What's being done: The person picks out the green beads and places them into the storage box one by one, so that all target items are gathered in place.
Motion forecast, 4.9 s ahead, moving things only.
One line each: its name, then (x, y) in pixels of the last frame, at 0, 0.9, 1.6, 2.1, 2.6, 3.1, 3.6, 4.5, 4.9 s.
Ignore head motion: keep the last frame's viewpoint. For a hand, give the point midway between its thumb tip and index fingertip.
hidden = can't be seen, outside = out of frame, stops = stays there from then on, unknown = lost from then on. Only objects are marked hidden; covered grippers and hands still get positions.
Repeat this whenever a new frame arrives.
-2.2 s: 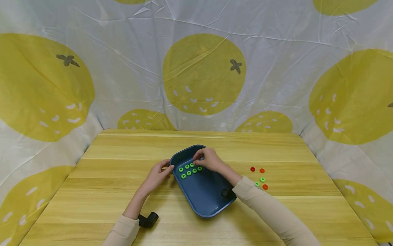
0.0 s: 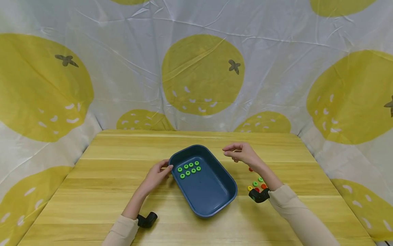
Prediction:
green ring bead: (255, 183) (255, 183) (255, 183) (255, 183) (255, 182) (259, 181) (255, 178) (240, 162) (227, 155)
right hand: (220, 153) (242, 167) (251, 183) (250, 184) (251, 183) (253, 184) (251, 180) (236, 163) (222, 155)

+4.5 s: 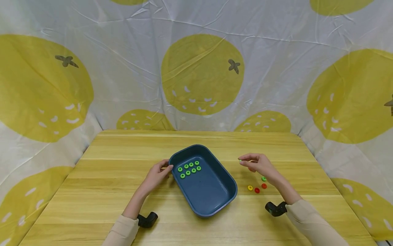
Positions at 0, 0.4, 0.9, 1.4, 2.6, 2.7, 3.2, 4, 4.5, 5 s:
green ring bead: (240, 161) (227, 155) (204, 151) (185, 160) (184, 170) stops
right hand: (236, 162) (222, 155) (199, 152) (180, 160) (177, 171) (177, 170) (174, 165) (183, 157) (193, 157) (208, 158)

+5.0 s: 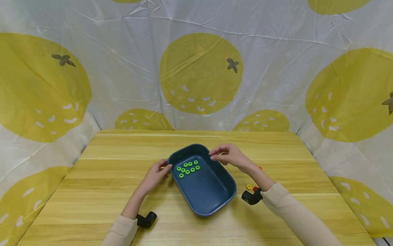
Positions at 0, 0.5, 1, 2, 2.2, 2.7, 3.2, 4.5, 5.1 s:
green ring bead: (263, 177) (263, 177) (263, 177) (263, 177) (263, 177) (262, 175) (256, 166) (214, 144) (198, 147)
right hand: (207, 157) (220, 161) (233, 163) (258, 178) (258, 178) (257, 177) (253, 167) (209, 145) (194, 147)

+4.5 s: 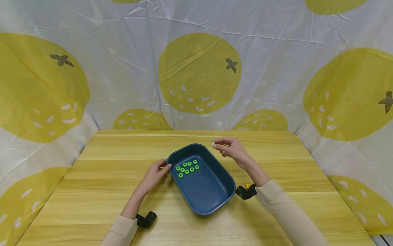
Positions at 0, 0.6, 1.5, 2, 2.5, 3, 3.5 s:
green ring bead: (213, 143) (197, 146) (187, 166) stops
right hand: (209, 145) (193, 147) (182, 167) (182, 168) (182, 165) (184, 160) (190, 153)

